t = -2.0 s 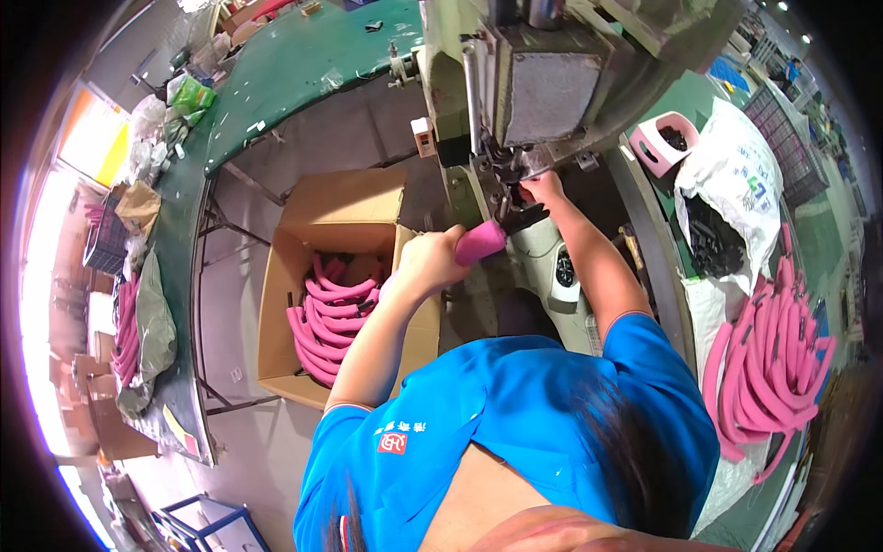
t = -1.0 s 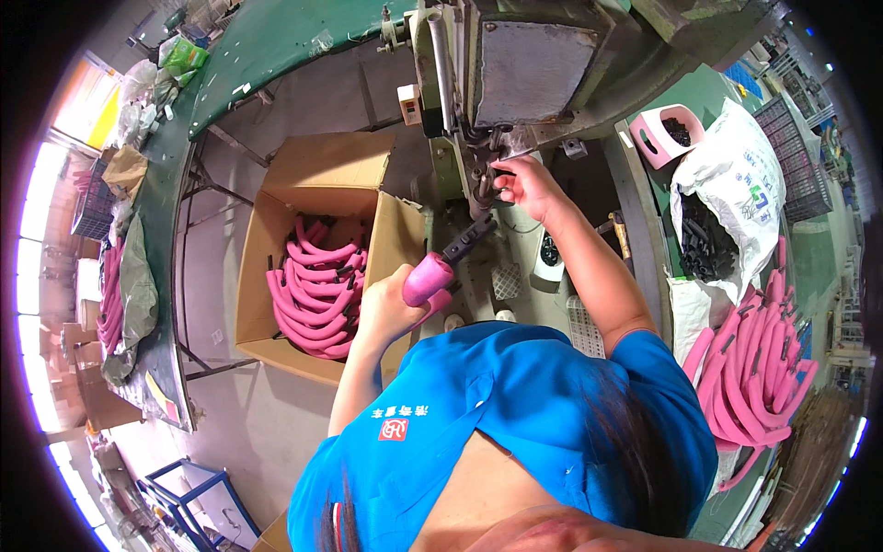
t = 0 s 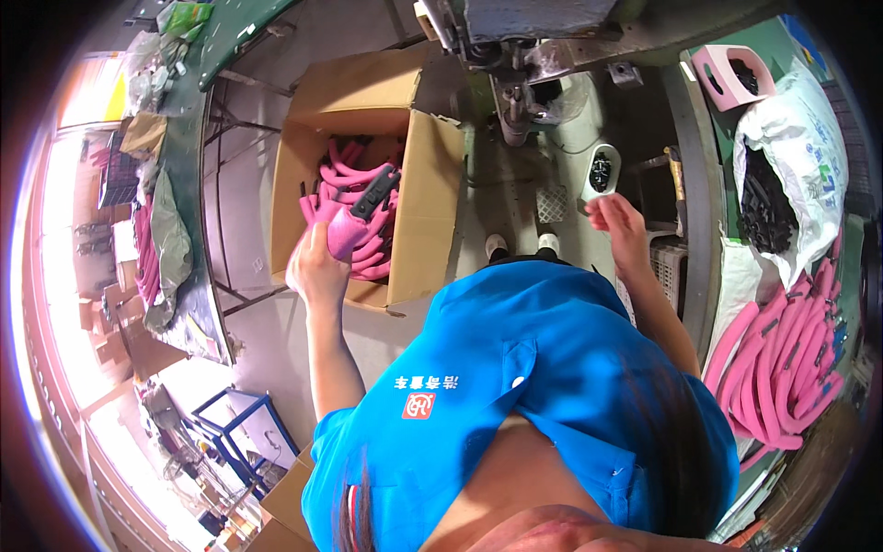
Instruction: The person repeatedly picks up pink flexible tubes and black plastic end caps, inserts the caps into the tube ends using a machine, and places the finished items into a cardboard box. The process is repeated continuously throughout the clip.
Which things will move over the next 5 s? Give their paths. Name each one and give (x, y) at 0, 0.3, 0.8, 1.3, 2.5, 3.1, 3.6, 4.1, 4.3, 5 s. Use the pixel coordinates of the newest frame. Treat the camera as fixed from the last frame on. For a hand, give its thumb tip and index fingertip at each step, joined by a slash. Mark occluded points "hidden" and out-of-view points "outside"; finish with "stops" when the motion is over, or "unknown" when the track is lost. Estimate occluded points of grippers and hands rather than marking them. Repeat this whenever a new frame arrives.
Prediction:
pink foam-covered curved tube: (720, 359) (720, 359) (717, 374) (796, 349) (804, 360) (606, 314) (454, 276) (407, 283) (417, 300) (402, 260)
black plastic end cap: hidden hidden hidden hidden (674, 236) (597, 256) (532, 208) (511, 177) (522, 173) (524, 164)
left hand: (340, 244)/(328, 228) (409, 217)/(398, 194) (458, 230)/(465, 212) (640, 235)/(644, 211) (557, 256)/(563, 222) (527, 285)/(524, 257) (481, 288)/(466, 265) (468, 254)/(444, 238) (468, 245)/(448, 227) (468, 236)/(449, 216)
right hand: (603, 199)/(590, 204) (603, 248)/(604, 245) (704, 348)/(723, 351) (592, 271)/(607, 245) (682, 239)/(656, 222) (581, 228)/(578, 233) (526, 76)/(537, 70) (533, 78)/(531, 77) (519, 89)/(520, 90) (516, 104)/(517, 92)

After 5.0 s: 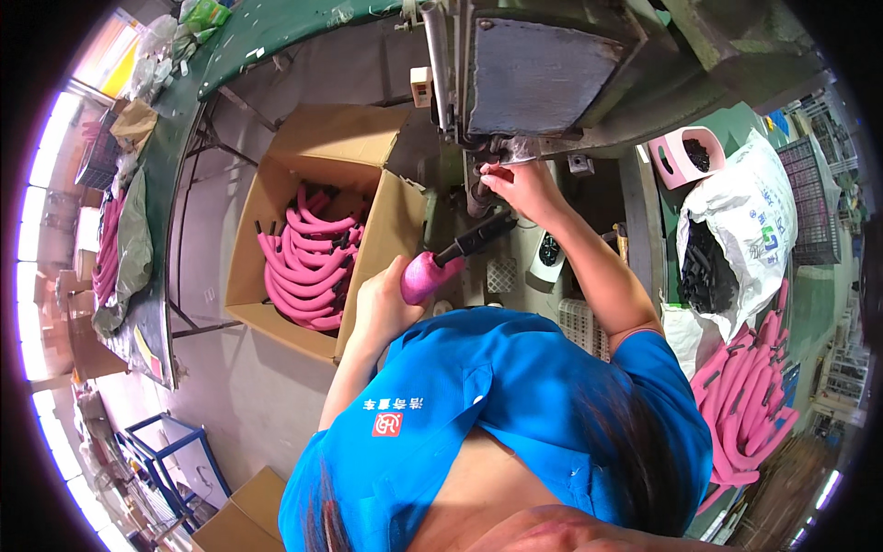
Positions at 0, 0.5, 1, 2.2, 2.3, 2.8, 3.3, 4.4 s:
pink foam-covered curved tube: (419, 279) (424, 284) (423, 289) (429, 289) (430, 289) (431, 292) (437, 294) (429, 298)
black plastic end cap: (486, 233) (487, 238) (486, 244) (491, 245) (492, 245) (491, 250) stops
left hand: (428, 293)/(413, 272) (426, 303)/(416, 277) (422, 308)/(414, 282) (428, 307)/(419, 281) (428, 307)/(419, 283) (428, 311)/(420, 287) stops
right hand: (486, 179)/(487, 168) (493, 180)/(495, 168) (496, 173)/(498, 161) (493, 172)/(494, 157) (493, 171)/(496, 157) (494, 170)/(498, 160) (492, 162)/(496, 155) (491, 162)/(493, 164)

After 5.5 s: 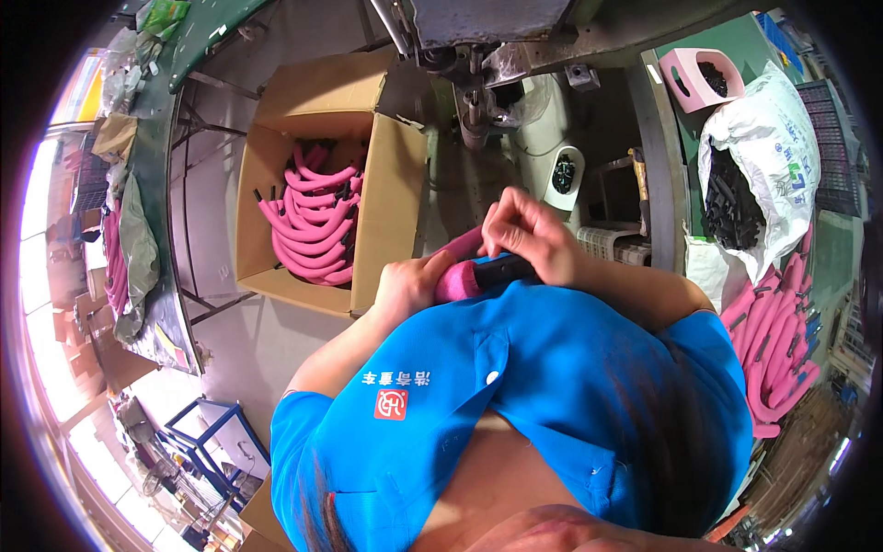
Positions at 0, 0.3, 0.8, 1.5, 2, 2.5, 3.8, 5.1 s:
pink foam-covered curved tube: (454, 282) (450, 237) (435, 113) (413, 128) (409, 125) (394, 137) (351, 275) (581, 287)
black plastic end cap: (502, 270) (503, 217) (485, 97) (500, 99) (497, 103) (497, 115) (391, 195) (682, 214)
left hand: (458, 294)/(448, 267) (457, 248)/(446, 224) (434, 123)/(430, 100) (412, 141)/(415, 110) (403, 141)/(405, 110) (393, 154)/(383, 135) (366, 283)/(349, 266) (711, 252)/(766, 130)
right hand: (491, 228)/(496, 234) (500, 156)/(503, 164) (504, 27)/(503, 24) (510, 64)/(504, 63) (519, 66)/(510, 64) (492, 81)/(495, 84) (471, 85)/(475, 92) (513, 303)/(520, 259)

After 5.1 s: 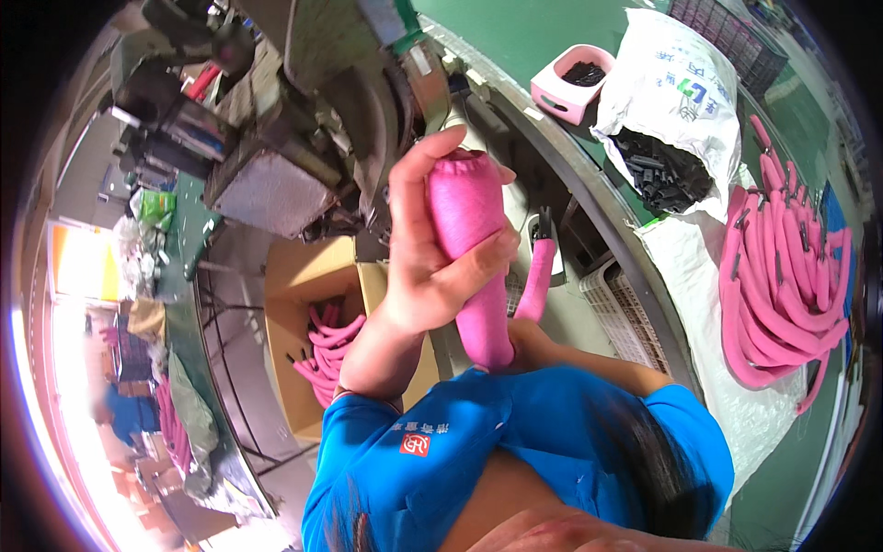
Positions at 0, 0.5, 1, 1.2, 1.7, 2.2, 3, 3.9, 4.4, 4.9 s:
pink foam-covered curved tube: (486, 331) (500, 364) (470, 357) (478, 361) (506, 356) (503, 366) (462, 347) (362, 316) (357, 319) (348, 326)
black plastic end cap: (544, 224) (586, 254) (567, 220) (553, 230) (539, 239) (523, 238) (469, 279) hidden hidden hidden
black plastic end cap: hidden hidden hidden hidden (623, 201) (572, 278) (484, 289) (402, 226) (403, 227) (392, 219)
left hand: (510, 243)/(454, 128) (524, 330)/(513, 278) (476, 308)/(448, 271) (473, 315)/(448, 279) (523, 372)/(522, 344) (528, 387)/(529, 365) (481, 362)/(477, 339) (393, 272)/(389, 248) (393, 276)/(390, 250) (380, 281)/(377, 242)
right hand: (481, 371)/(473, 334) (492, 389)/(483, 357) (516, 343)/(507, 309) (643, 211)/(648, 202) (631, 193)/(629, 202) (586, 251)/(574, 268) (484, 255)/(500, 281) (408, 193)/(419, 214) (410, 190)/(422, 214) (399, 185)/(407, 210)

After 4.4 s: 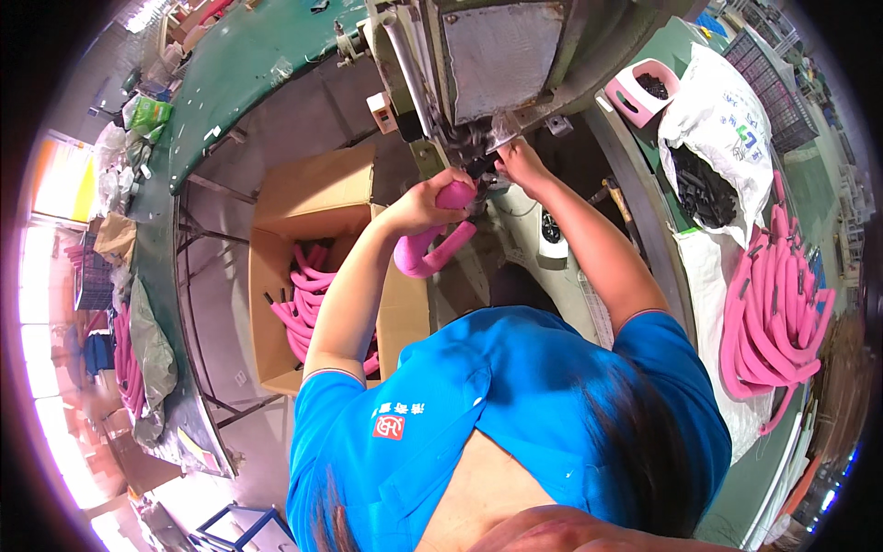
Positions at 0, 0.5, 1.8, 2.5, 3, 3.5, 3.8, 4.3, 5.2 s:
pink foam-covered curved tube: (411, 257) (407, 263) (524, 307) (416, 342) (323, 350) hidden hidden hidden hidden
pink foam-covered curved tube: hidden hidden hidden hidden (736, 343) (714, 367) (688, 276) (581, 267) (557, 306)
black plastic end cap: (483, 168) (485, 155) (505, 213) (417, 236) hidden hidden hidden hidden hidden
left hand: (467, 216)/(471, 187) (461, 217)/(468, 174) (510, 284)/(506, 245) (418, 287)/(404, 264) (366, 308)/(356, 290) (490, 280)/(494, 260) (625, 294)/(632, 259) (559, 295)/(554, 259) (536, 331)/(545, 296)
right hand: (494, 134)/(496, 162) (494, 124)/(492, 152) (527, 281)/(525, 245) (515, 305)/(495, 283) (582, 258)/(582, 241) (690, 334)/(698, 325) (627, 279)/(640, 244) (696, 211)/(699, 207) (648, 283)/(627, 265)

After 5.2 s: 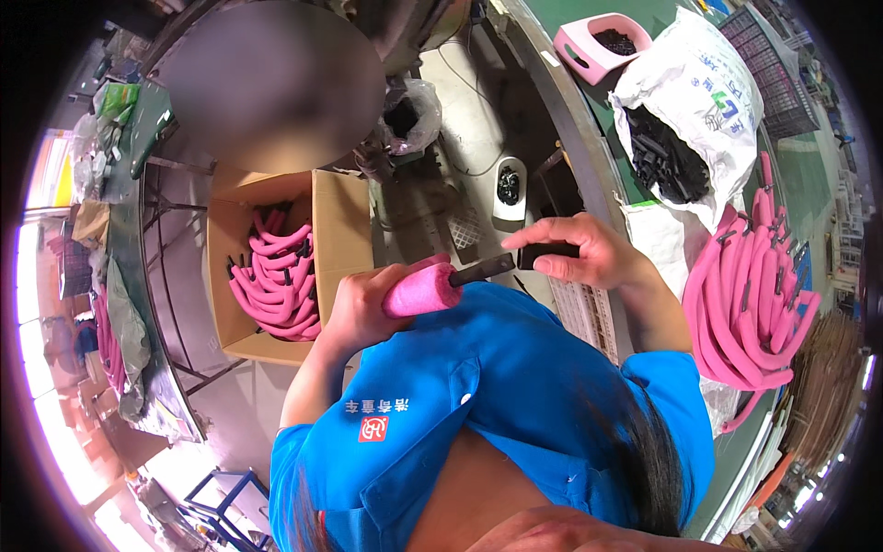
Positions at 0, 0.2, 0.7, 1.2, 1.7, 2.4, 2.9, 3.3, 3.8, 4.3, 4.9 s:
pink foam-covered curved tube: (414, 293) (404, 300) (391, 296) (318, 217) (311, 220) (304, 246) (311, 258) (301, 186) (292, 250) (271, 250) (255, 252)
black plastic end cap: (548, 255) (524, 264) (459, 270) (385, 174) (383, 180) (364, 195) (373, 198) (373, 132) (379, 133) (383, 130) (382, 117)
left hand: (412, 313)/(418, 277) (405, 320)/(406, 288) (398, 313)/(392, 284) (339, 231)/(328, 217) (331, 235)/(322, 223) (339, 258)/(319, 252) (346, 268)/(323, 255) (327, 197)/(315, 179) (337, 205)/(334, 183) (331, 192)/(330, 170) (323, 184)/(321, 163)
right hand: (537, 271)/(510, 248) (513, 282)/(488, 262) (431, 239)/(436, 262) (386, 134)/(404, 149) (397, 111)/(404, 106) (368, 127)/(371, 127) (378, 102)/(385, 111) (388, 108)/(392, 101) (393, 103)/(400, 110) (400, 99)/(406, 130) (398, 89)/(401, 113)

